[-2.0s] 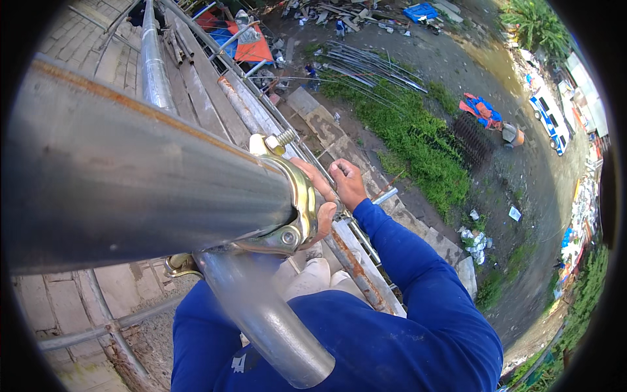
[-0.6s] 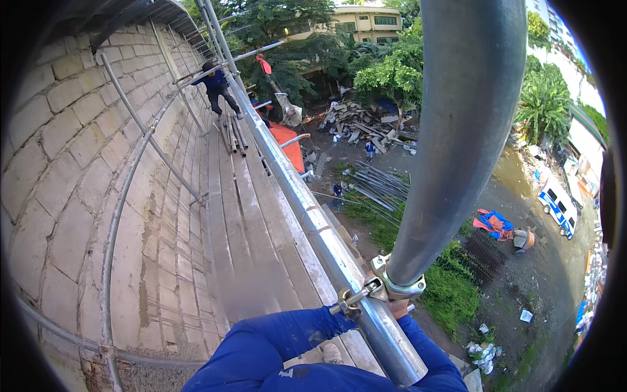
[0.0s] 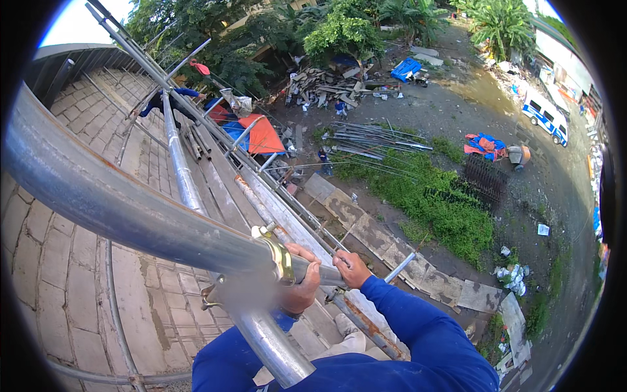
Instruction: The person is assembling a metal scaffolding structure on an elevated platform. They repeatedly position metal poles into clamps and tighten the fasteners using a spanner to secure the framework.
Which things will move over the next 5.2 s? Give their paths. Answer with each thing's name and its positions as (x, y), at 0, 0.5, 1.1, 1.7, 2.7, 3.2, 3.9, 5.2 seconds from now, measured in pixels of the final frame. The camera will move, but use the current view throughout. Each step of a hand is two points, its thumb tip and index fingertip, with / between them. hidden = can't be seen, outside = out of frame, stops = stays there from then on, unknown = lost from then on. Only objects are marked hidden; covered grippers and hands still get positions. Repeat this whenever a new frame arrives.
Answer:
metal spanner: (342, 261) (342, 262) (339, 257) (342, 257) (368, 282) (394, 331) (398, 305) (365, 285)
left hand: (314, 265)/(296, 249) (317, 267)/(304, 255) (225, 283)/(222, 271) (171, 244)/(160, 166) (285, 326)/(286, 315) (347, 328)/(347, 326) (141, 222)/(141, 189) unknown
right hand: (336, 260)/(337, 263) (334, 262)/(334, 262) (332, 257)/(332, 257) (332, 257)/(333, 258) (353, 280)/(350, 284) (385, 340)/(383, 329) (395, 308)/(395, 307) (369, 290)/(364, 284)

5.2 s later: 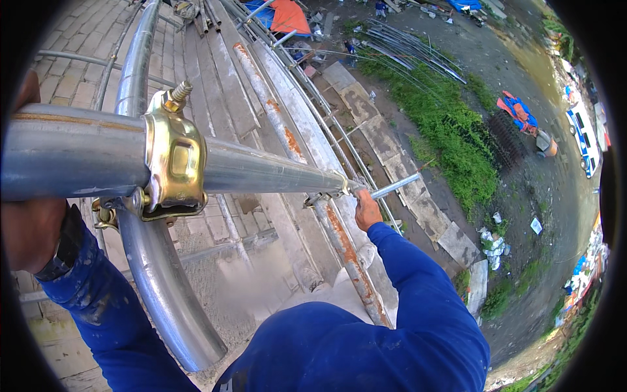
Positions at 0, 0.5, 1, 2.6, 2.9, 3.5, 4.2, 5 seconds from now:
right hand: (360, 202)/(356, 194) (361, 201)/(358, 197) (361, 202)/(358, 203) (360, 210)/(362, 208) (363, 210)/(365, 208) (365, 209)/(372, 218) (358, 206)/(361, 206) (357, 199)/(360, 201)

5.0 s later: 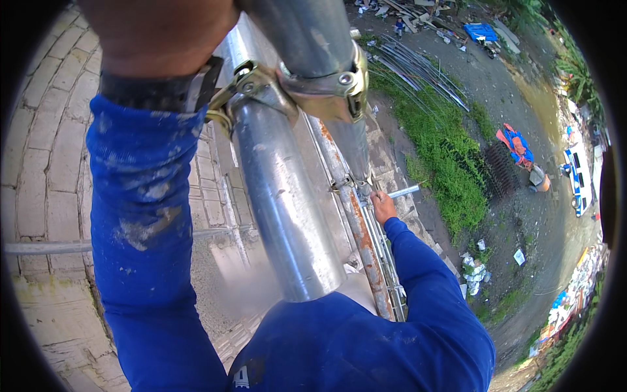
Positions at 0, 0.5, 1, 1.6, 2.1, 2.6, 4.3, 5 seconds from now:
right hand: (366, 194)/(367, 198) (375, 206)/(380, 203) (375, 200)/(378, 204) (368, 199)/(371, 200) (372, 199)/(376, 203) (377, 207)/(382, 210) (372, 200)/(376, 198) (374, 199)/(378, 204)

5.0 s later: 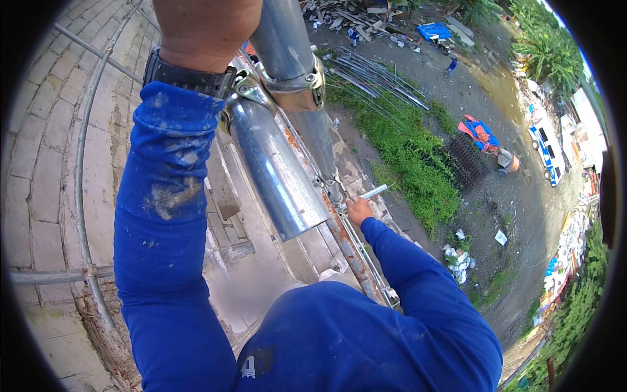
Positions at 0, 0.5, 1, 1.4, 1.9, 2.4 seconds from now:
metal spanner: (348, 196) (347, 193) (346, 193) (351, 192) (357, 191) (394, 218)
right hand: (346, 200)/(351, 204) (346, 200)/(349, 205) (344, 202)/(347, 204) (349, 206)/(354, 202) (351, 194)/(356, 198) (389, 228)/(389, 237)

